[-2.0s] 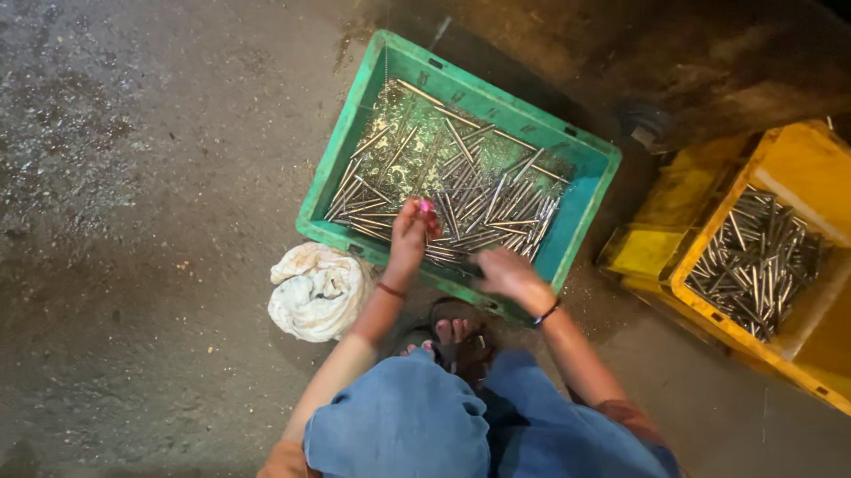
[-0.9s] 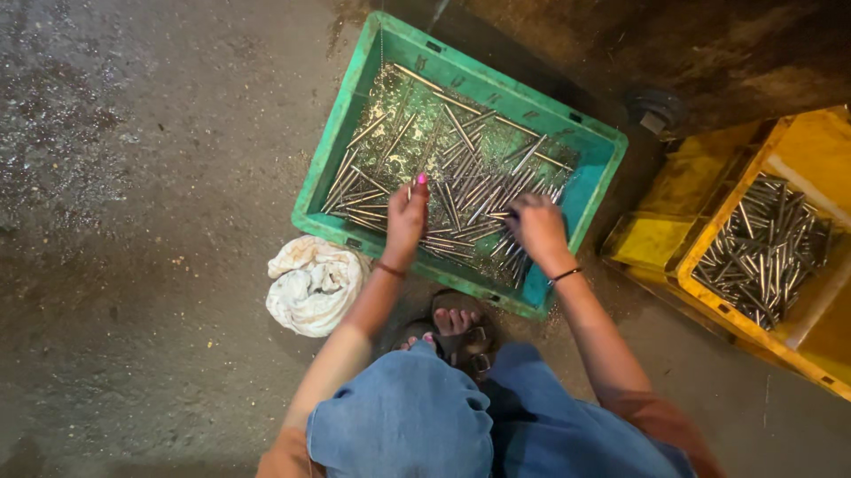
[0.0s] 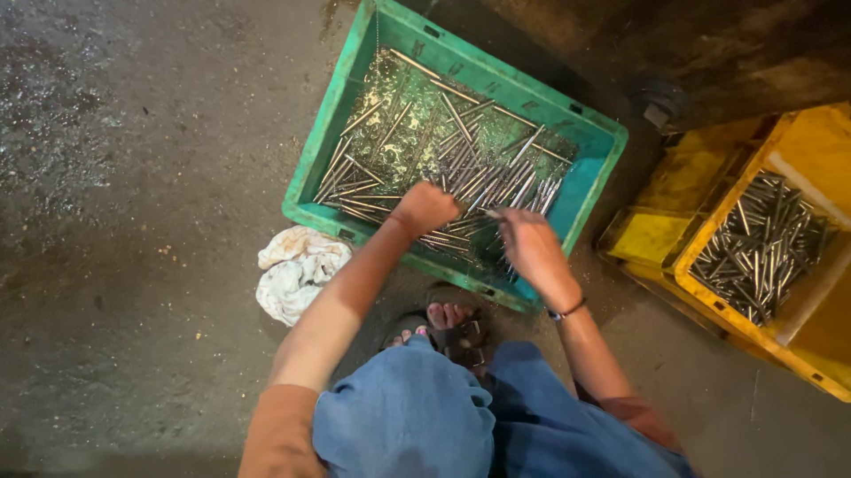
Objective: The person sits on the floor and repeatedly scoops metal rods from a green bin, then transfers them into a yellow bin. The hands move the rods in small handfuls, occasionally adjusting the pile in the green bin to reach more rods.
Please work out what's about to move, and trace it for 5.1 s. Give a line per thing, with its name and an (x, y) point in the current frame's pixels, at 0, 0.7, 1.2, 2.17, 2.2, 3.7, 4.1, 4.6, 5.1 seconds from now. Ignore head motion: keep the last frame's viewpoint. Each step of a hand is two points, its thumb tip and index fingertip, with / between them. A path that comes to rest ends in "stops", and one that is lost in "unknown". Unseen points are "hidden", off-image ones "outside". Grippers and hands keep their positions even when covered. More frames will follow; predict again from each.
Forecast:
handful of metal rods: hidden (373, 163) hidden hidden hidden (410, 217) (425, 150) (461, 121) (432, 176)
handful of metal rods: (497, 215) (483, 218) (473, 219) (548, 184) (554, 184) (556, 143) (505, 124) (544, 159) (462, 121)
left hand: (446, 210)/(444, 210) (362, 155)/(376, 151) (452, 218)/(439, 215) (439, 220)/(434, 216) (441, 220)/(435, 216) (412, 183)/(403, 206) (435, 158)/(423, 154) (446, 118)/(443, 122) (423, 171)/(428, 168)
right hand: (507, 231)/(504, 218) (466, 218)/(467, 214) (475, 223)/(476, 217) (560, 167)/(551, 173) (562, 161)/(553, 168) (542, 121)/(539, 128) (505, 134)/(513, 126) (533, 150)/(532, 164) (463, 134)/(463, 122)

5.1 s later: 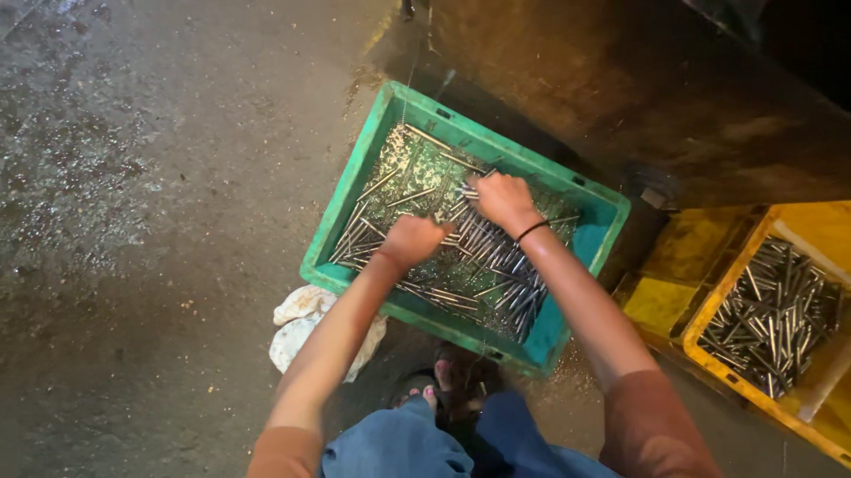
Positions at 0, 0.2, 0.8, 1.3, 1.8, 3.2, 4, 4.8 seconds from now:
handful of metal rods: (445, 236) (446, 241) (417, 250) hidden hidden hidden hidden hidden
handful of metal rods: (475, 187) (477, 207) (476, 239) (607, 283) (826, 413) hidden hidden hidden
handful of metal rods: hidden hidden hidden hidden hidden hidden (375, 196) (348, 225)
handful of metal rods: hidden hidden hidden hidden hidden hidden (422, 152) (389, 274)
left hand: (437, 232)/(442, 229) (434, 238)/(438, 235) (409, 253)/(409, 243) (506, 253)/(495, 243) (607, 252)/(600, 240) (391, 229)/(391, 222) (384, 201)/(384, 201) (360, 220)/(362, 237)
right hand: (475, 199)/(475, 188) (486, 216)/(488, 207) (484, 255)/(495, 239) (598, 306)/(609, 292) (796, 421)/(813, 430) (457, 182)/(457, 175) (428, 165)/(437, 160) (390, 280)/(388, 269)

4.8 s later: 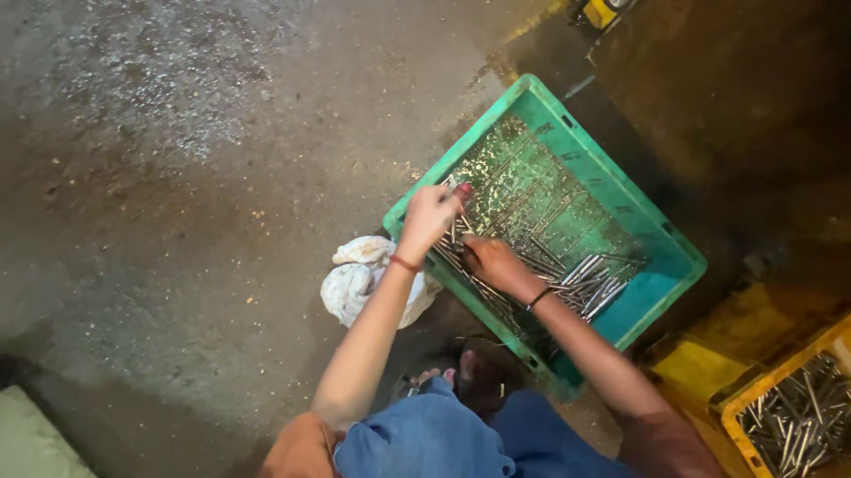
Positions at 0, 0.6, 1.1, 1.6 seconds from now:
handful of metal rods: (464, 250) (460, 241) (483, 260) (526, 259)
left hand: (466, 190)/(458, 206) (441, 203)/(437, 201) (442, 199)/(441, 200) (458, 211)/(451, 213)
right hand: (464, 256)/(465, 245) (453, 261)/(469, 242) (487, 270)/(497, 267) (531, 267)/(533, 262)

